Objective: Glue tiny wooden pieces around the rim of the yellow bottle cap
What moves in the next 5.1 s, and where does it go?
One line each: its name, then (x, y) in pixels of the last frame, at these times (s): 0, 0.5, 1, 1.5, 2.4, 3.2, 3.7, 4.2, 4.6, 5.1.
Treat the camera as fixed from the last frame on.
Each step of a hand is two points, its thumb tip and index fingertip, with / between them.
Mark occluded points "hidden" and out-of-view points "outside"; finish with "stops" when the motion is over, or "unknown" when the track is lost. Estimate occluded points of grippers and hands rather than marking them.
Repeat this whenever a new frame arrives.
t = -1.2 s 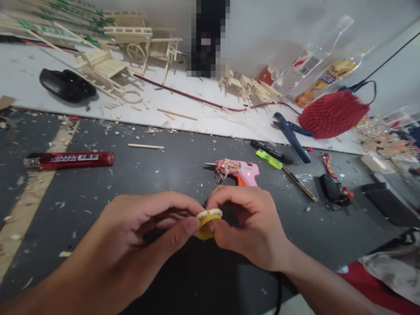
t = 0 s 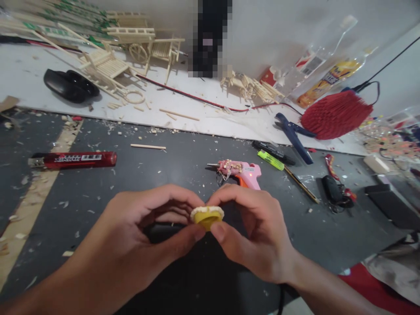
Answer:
yellow bottle cap rimmed with wooden pieces: (207, 217) (190, 234) (190, 237) (191, 240) (196, 237) (199, 248) (198, 254) (194, 235) (196, 247) (197, 252)
left hand: (202, 226)/(207, 215) (187, 233)/(202, 213) (191, 239)/(206, 219) (185, 242)/(207, 220) (193, 234)/(202, 219) (200, 237)/(198, 248) unknown
right hand: (208, 222)/(205, 220) (198, 236)/(192, 237) (202, 234)/(192, 242) (204, 238)/(197, 247) (211, 234)/(203, 240) (216, 239)/(209, 247) (214, 245)/(209, 256) (207, 241)/(205, 243) (203, 244)/(205, 250) (210, 247)/(214, 261)

